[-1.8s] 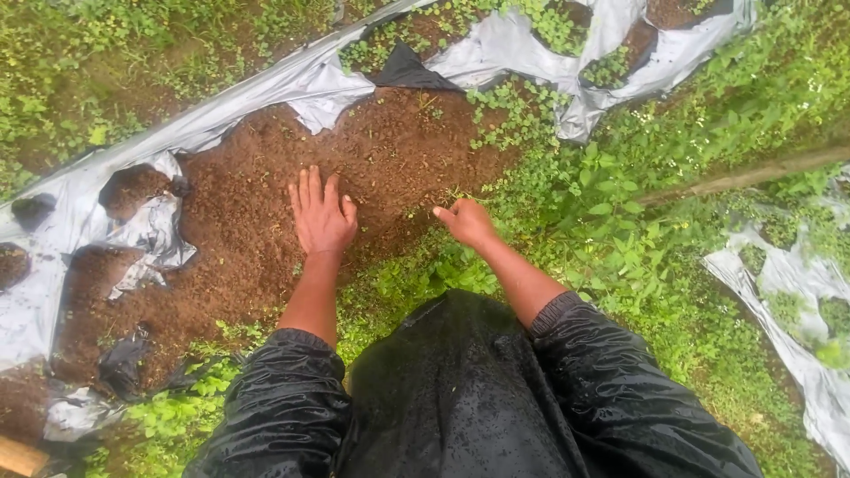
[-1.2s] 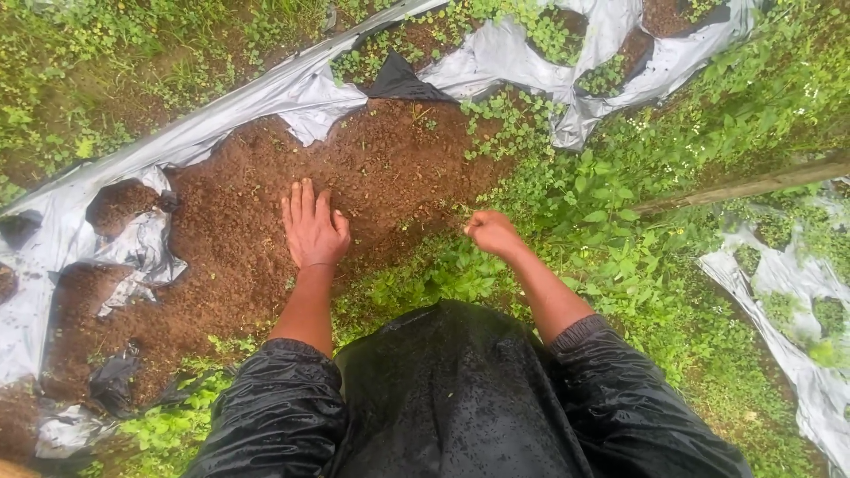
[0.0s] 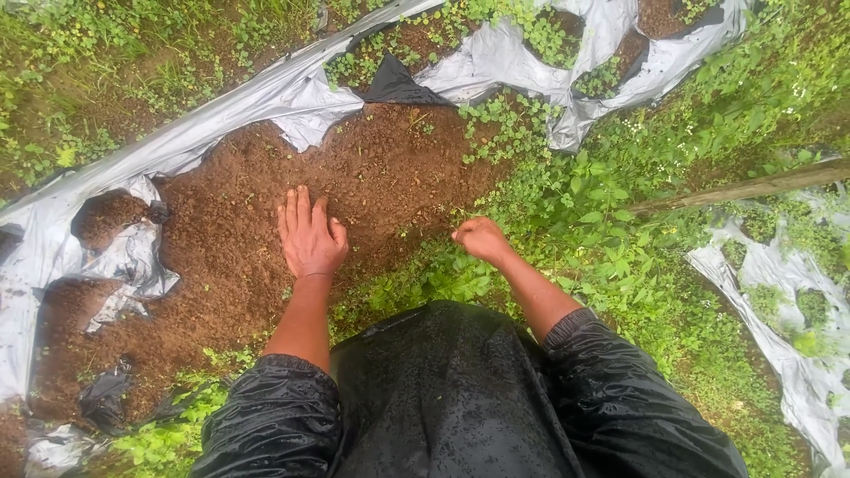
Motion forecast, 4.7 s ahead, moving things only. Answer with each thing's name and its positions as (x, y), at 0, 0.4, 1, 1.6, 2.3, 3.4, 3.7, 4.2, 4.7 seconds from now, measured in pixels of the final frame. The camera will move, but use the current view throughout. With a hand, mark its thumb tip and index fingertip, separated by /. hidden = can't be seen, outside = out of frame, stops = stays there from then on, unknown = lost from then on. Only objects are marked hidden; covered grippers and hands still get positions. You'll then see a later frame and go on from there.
small green weed sprigs: (454, 232) (463, 244) (457, 218) (469, 240) (458, 218) (481, 202) (542, 210) (546, 254) hidden
right hand: (451, 237)/(453, 244) (465, 248)/(464, 253) (449, 232)/(464, 234) (477, 254)/(481, 261) (456, 222)/(467, 224) (479, 204)/(488, 211) (536, 212)/(540, 220) (544, 263)/(541, 256) (528, 240)/(532, 235)

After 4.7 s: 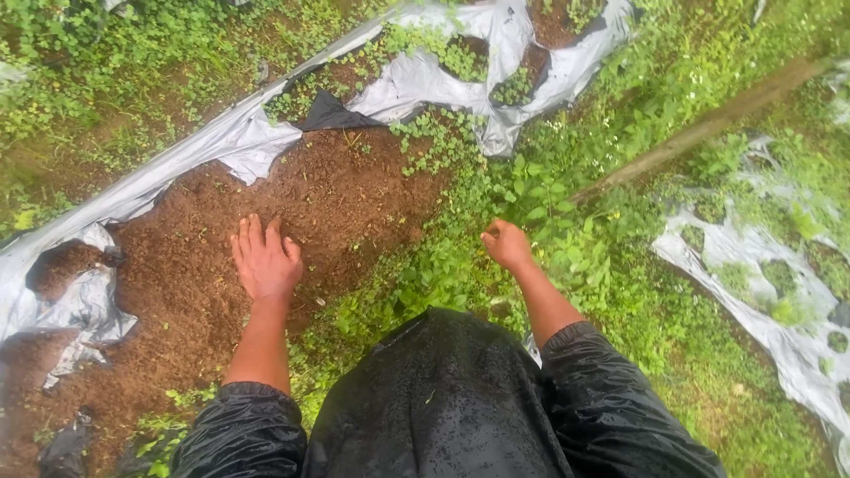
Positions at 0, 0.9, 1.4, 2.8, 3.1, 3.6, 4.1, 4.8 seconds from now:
thin green weed stem: hidden hidden hidden (490, 185) (489, 164) (474, 167) stops
left hand: (287, 241)/(276, 222) (320, 209)/(301, 192) stops
right hand: (479, 241)/(483, 237) (497, 189)/(498, 186) (451, 186)/(460, 181) (489, 195)/(491, 201) (487, 174)/(490, 177) (465, 179)/(469, 176) (472, 162)/(469, 167) (472, 167)/(471, 175)

